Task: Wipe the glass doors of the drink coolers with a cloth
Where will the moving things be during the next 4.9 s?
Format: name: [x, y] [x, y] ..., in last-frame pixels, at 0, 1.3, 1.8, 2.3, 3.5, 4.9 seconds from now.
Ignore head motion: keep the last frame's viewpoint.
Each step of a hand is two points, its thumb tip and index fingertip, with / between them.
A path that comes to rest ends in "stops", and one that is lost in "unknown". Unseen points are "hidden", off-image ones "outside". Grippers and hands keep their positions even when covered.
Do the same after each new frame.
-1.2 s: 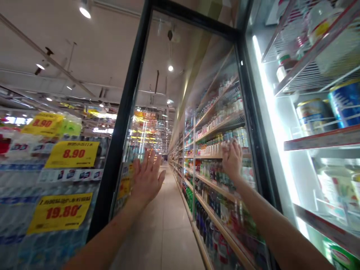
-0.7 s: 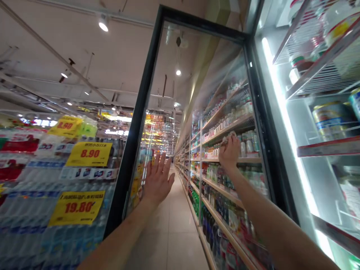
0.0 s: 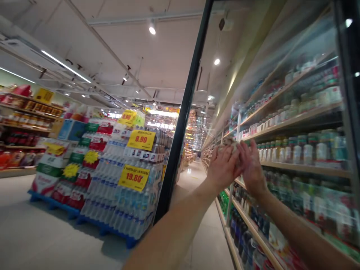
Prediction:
small pale patterned cloth: [229, 145] [214, 136] [222, 143] [235, 186] [206, 172] [245, 213]
left hand: [244, 166]/[240, 152] [219, 147]/[222, 134] [228, 161]/[231, 147] [230, 196]/[242, 188] [209, 193]/[216, 180] [238, 222]/[252, 219]
right hand: [252, 156]/[253, 139] [265, 165]/[268, 152] [272, 171]/[271, 156] [271, 170]/[271, 155] [272, 170]/[271, 155] [277, 173]/[273, 159]

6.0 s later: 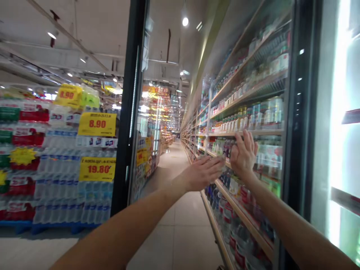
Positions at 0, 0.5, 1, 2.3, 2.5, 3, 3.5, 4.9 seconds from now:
small pale patterned cloth: [211, 163] [199, 138] [175, 154] [174, 150] [186, 182] [177, 149] [192, 169] [188, 147]
left hand: [213, 174]/[222, 168] [200, 158]/[208, 148] [174, 170]/[184, 161] [173, 173]/[182, 160] [180, 196]/[192, 189] [178, 173]/[186, 161] [189, 182]/[200, 174] [184, 169]/[177, 144]
right hand: [233, 146]/[235, 132] [235, 146]/[236, 134] [234, 146]/[235, 134] [235, 146]/[236, 133] [235, 146]/[235, 133] [235, 146]/[236, 134] [234, 147]/[236, 134] [184, 159]/[182, 146]

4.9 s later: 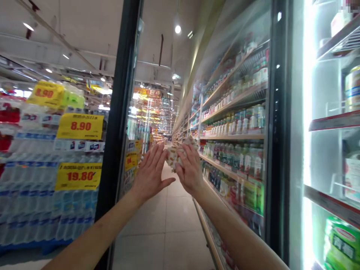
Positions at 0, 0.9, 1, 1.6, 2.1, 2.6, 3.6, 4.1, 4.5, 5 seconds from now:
small pale patterned cloth: [180, 152] [223, 153] [208, 156] [241, 162] [239, 169] [235, 174] [215, 186] [232, 182] [235, 170] [236, 142]
left hand: [176, 175]/[169, 150] [175, 175]/[168, 155] [175, 176]/[169, 157] [175, 176]/[169, 157] [175, 180]/[171, 162] [179, 191]/[178, 174] [181, 193]/[178, 174] [181, 193]/[178, 175] [180, 194]/[178, 176] [169, 157]/[167, 141]
right hand: [176, 165]/[174, 152] [218, 164]/[216, 153] [209, 171]/[203, 162] [234, 167]/[236, 160] [226, 177]/[230, 166] [223, 186]/[230, 173] [214, 199]/[213, 186] [221, 194]/[226, 182] [227, 179]/[231, 167] [227, 151]/[230, 140]

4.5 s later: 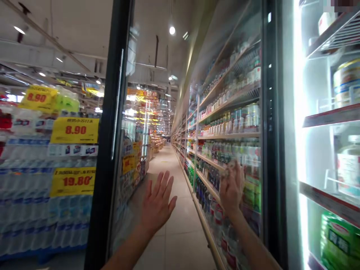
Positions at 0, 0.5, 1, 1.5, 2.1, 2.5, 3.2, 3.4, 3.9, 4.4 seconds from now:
small pale patterned cloth: [231, 169] [232, 141] [224, 123] [186, 131] [243, 127] [239, 127] [182, 134] [178, 127] [192, 139] [206, 135]
left hand: [177, 196]/[174, 177] [164, 158]/[163, 143] [165, 160]/[162, 144] [165, 160]/[163, 143] [164, 161]/[163, 143] [165, 160]/[163, 144] [161, 159]/[159, 141] [157, 150]/[152, 133] [157, 152]/[152, 135] [161, 156]/[157, 138]
right hand: [224, 179]/[227, 166] [223, 151]/[225, 140] [214, 133]/[216, 123] [191, 143]/[186, 133] [231, 135]/[233, 125] [229, 136]/[232, 124] [187, 142]/[180, 131] [181, 143]/[175, 131] [198, 151]/[193, 140] [199, 150]/[198, 136]

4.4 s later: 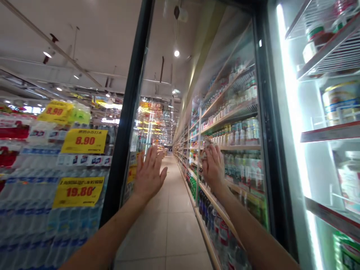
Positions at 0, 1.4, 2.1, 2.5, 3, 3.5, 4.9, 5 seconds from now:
small pale patterned cloth: [208, 149] [224, 165] [210, 180] [221, 178] [231, 182] [208, 192] [228, 187] [209, 195]
right hand: [202, 163]/[201, 150] [216, 181]/[217, 168] [205, 198]/[202, 185] [213, 195]/[213, 183] [224, 194]/[226, 180] [210, 206]/[207, 193] [220, 206]/[221, 192] [211, 210]/[208, 195]

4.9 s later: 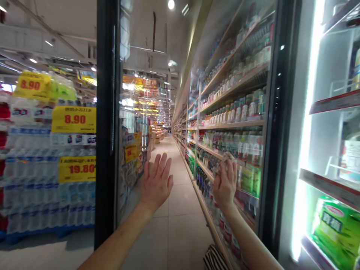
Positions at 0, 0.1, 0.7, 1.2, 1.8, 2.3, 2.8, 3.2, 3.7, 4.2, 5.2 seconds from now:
small pale patterned cloth: [226, 160] [206, 168] [228, 163] [204, 169] [225, 153] [223, 146] [201, 148] [194, 145] [222, 131] [199, 142] [215, 129]
left hand: [172, 174]/[171, 158] [172, 176]/[171, 160] [173, 181]/[174, 165] [173, 182]/[174, 165] [173, 183]/[174, 167] [168, 162]/[165, 144] [169, 158]/[167, 142] [170, 159]/[167, 143] [168, 160]/[167, 143] [168, 160]/[167, 144] [170, 162]/[169, 146]
right hand: [216, 178]/[218, 165] [207, 181]/[205, 168] [217, 179]/[219, 167] [203, 183]/[200, 170] [214, 168]/[216, 155] [217, 161]/[218, 148] [204, 159]/[199, 147] [197, 157]/[190, 146] [213, 148]/[212, 134] [197, 159]/[193, 146] [207, 146]/[207, 133]

